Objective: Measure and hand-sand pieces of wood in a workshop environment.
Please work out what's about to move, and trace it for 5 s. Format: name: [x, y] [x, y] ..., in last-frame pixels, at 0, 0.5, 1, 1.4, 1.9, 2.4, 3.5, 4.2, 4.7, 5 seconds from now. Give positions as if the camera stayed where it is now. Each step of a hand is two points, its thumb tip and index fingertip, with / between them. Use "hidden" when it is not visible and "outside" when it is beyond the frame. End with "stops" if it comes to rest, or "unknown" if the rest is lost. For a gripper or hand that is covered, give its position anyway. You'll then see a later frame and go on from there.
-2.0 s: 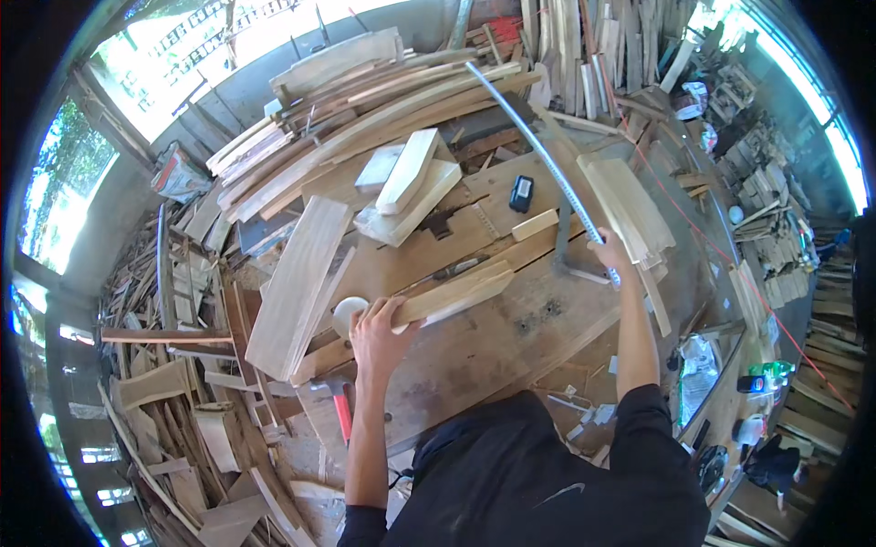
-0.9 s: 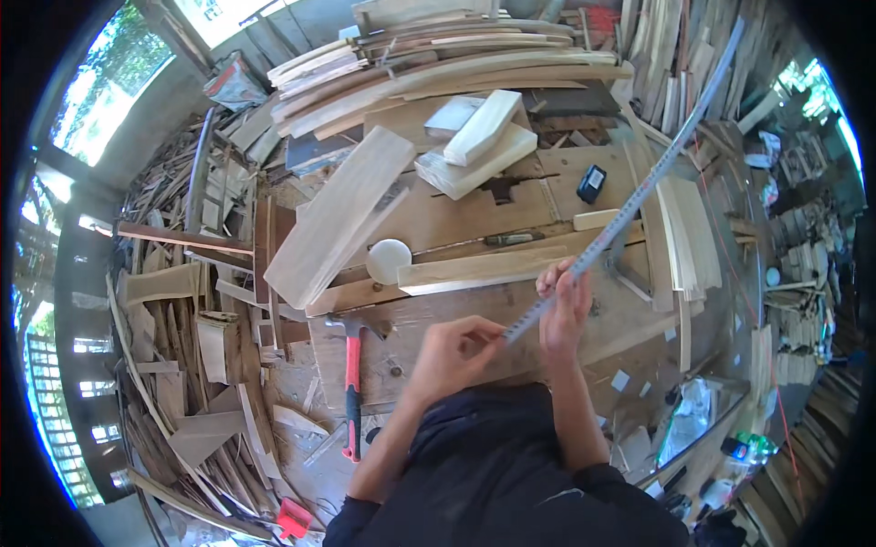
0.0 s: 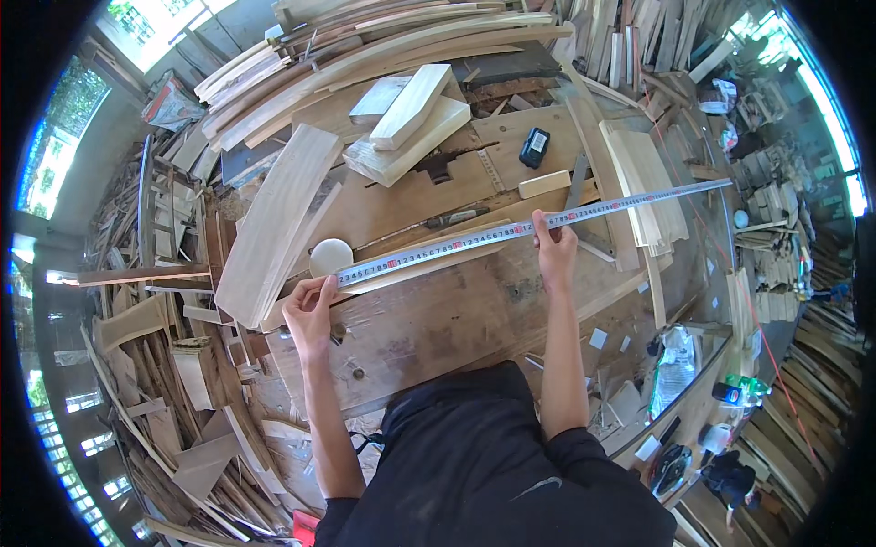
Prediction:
long measuring tape strip: [561, 217] [562, 217] [558, 240] [560, 234] [558, 231] [561, 228] [569, 282] [563, 314] [550, 315] [541, 305]
thick pale wooden board: [427, 263] [427, 263] [427, 263] [427, 263] [427, 263] [427, 263] [437, 285] [437, 301] stops
left hand: [331, 279]/[329, 278] [326, 281]/[329, 281] [333, 300]/[329, 292] [336, 296]/[333, 289] [333, 294]/[333, 292] [320, 291]/[322, 290] [336, 335]/[335, 339] [358, 360]/[358, 364] stops
right hand: [536, 211]/[533, 220] [537, 211]/[536, 218] [541, 233]/[539, 237] [540, 227]/[538, 229] [532, 226]/[531, 230] [538, 216]/[531, 223] [557, 272]/[540, 279] [553, 308]/[534, 311] [553, 305]/[535, 312] [546, 291]/[534, 301]

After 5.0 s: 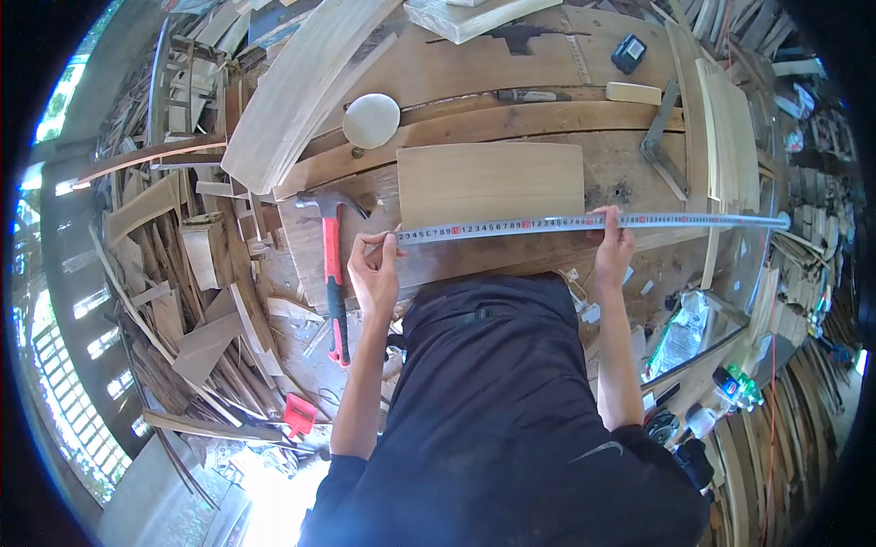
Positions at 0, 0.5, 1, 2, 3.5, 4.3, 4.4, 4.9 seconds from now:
long measuring tape strip: [609, 222] [598, 205] [605, 175] [618, 139] [619, 246] [626, 228] [627, 229] [637, 221]
left hand: [389, 234]/[386, 240] [361, 235]/[361, 235] [381, 242]/[378, 244] [398, 236]/[389, 241] [395, 147]/[389, 147] [396, 231]/[389, 238] [395, 230]/[389, 238] [390, 226]/[384, 234]
right hand: [614, 208]/[596, 214] [606, 193]/[592, 198] [608, 161]/[603, 184] [589, 133]/[591, 148] [595, 225]/[592, 236] [607, 219]/[604, 229] [605, 219]/[604, 229] [605, 208]/[605, 220]

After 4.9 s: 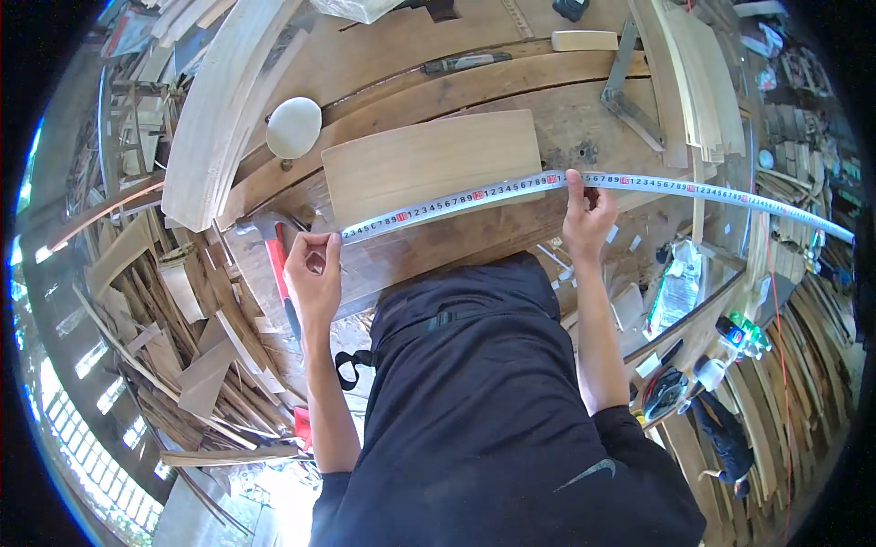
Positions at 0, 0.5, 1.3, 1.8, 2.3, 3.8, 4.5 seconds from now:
long measuring tape strip: [609, 181] [613, 165] [653, 109] [662, 66] outside [604, 18] [604, 18]
thick pale wooden board: [433, 170] [433, 170] [433, 170] [433, 170] [433, 170] [433, 168] [422, 115]
left hand: [335, 235]/[332, 243] [333, 219]/[328, 227] [322, 193]/[319, 201] [327, 216]/[323, 217] [392, 225]/[390, 222] [343, 199]/[319, 176] [327, 185]/[306, 158]
right hand: [570, 171]/[573, 184] [567, 157]/[572, 171] [541, 106]/[551, 129] [544, 78]/[552, 103] [508, 62]/[525, 26] [536, 136]/[543, 125] [557, 128]/[556, 95]

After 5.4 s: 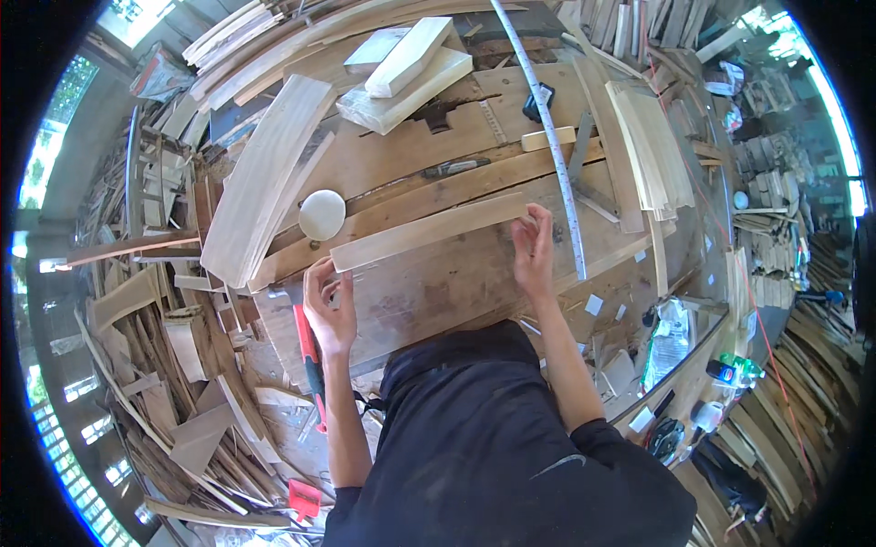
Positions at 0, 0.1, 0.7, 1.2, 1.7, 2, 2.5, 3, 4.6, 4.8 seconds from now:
thick pale wooden board: [430, 228] [430, 229] [427, 225] [431, 223] [433, 235] [430, 229] [386, 225] [233, 185] stops
round red and white sanding disc: [322, 215] [322, 215] [323, 212] [316, 209] [319, 242] stops
wooden board with a jagged end: [658, 145] [658, 145] [658, 145] [658, 145] [658, 145] [658, 145] [658, 145] [657, 147] [474, 228] [419, 253]
left hand: [346, 272]/[336, 262] [346, 272]/[336, 261] [346, 228]/[329, 196] [304, 216]/[306, 213] [372, 290]/[349, 240] [371, 260]/[342, 231] [298, 259]/[296, 243] [181, 232]/[196, 244] [322, 304]/[302, 285] [341, 317]/[318, 296]
right hand: [513, 223]/[524, 206] [513, 223]/[525, 207] [483, 224]/[511, 182] [484, 224]/[507, 190] [491, 237]/[505, 203] [479, 230]/[495, 193] [483, 208]/[498, 175] [636, 159]/[669, 146] [524, 264]/[514, 193] [468, 282]/[441, 219]

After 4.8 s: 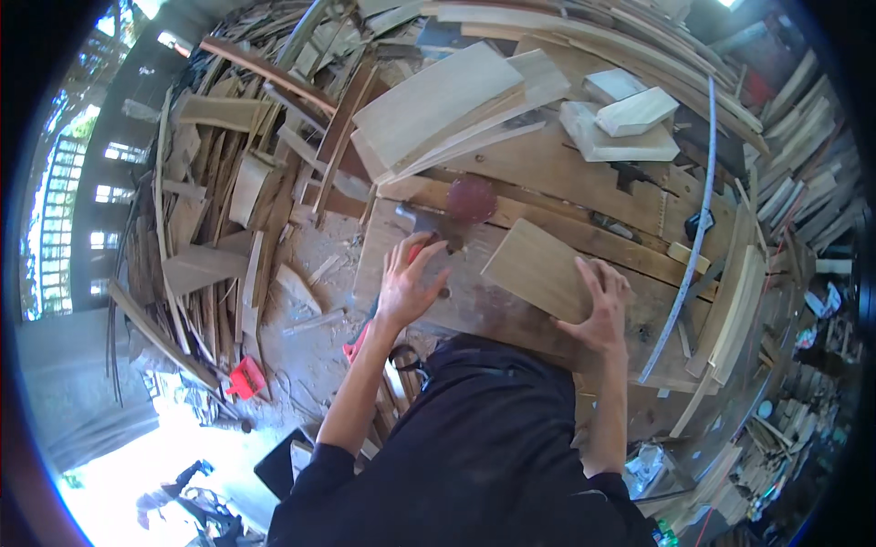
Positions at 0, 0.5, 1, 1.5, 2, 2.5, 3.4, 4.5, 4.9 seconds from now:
long measuring tape strip: [704, 226] [704, 226] [704, 226] [704, 226] [704, 226] [735, 245] [738, 261] [743, 340] [725, 326]
wooden board with a jagged end: [543, 271] [554, 255] [562, 257] [561, 256] [561, 256] [566, 261] [565, 273] [554, 278] [554, 278]
left hand: [445, 274]/[442, 243] [411, 281]/[396, 253] [403, 275]/[397, 252] [404, 276]/[395, 249] [399, 288]/[384, 274] [472, 286]/[476, 252] [539, 304]/[580, 243] [456, 272]/[458, 280] [460, 265]/[456, 282]
right hand: [562, 322]/[584, 260] [562, 300]/[599, 237] [575, 279]/[616, 253] [565, 286]/[616, 249] [559, 306]/[617, 262] [663, 299]/[687, 293] [671, 314]/[678, 299] [688, 306]/[684, 293] [676, 285]/[670, 291]

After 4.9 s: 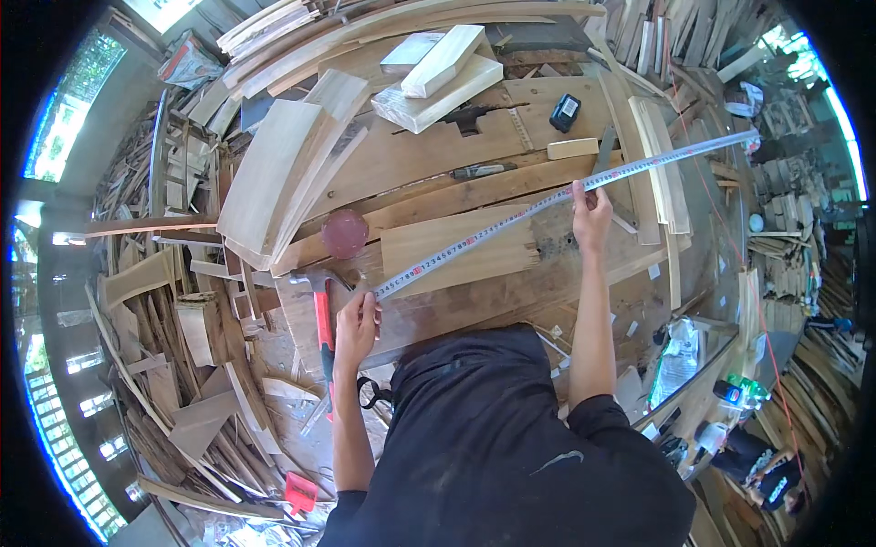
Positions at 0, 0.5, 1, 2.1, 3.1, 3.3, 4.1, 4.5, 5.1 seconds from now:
long measuring tape strip: [575, 190] [613, 176] [617, 195] [582, 279] [607, 276] [617, 241] [609, 267] [605, 265] [608, 259]
left hand: [370, 293]/[378, 308] [383, 289]/[381, 299] [387, 288]/[381, 299] [387, 287]/[382, 297] [386, 287]/[382, 296] [378, 276]/[374, 290] [372, 231]/[364, 241] [371, 233]/[361, 234] [378, 239]/[372, 242]
right hand: [575, 181]/[575, 189] [569, 184]/[576, 184] [559, 191]/[563, 187] [553, 206]/[546, 195] [558, 207]/[552, 198] [568, 213]/[560, 206] [585, 258]/[575, 257] [589, 259]/[579, 256] [593, 254]/[584, 252]

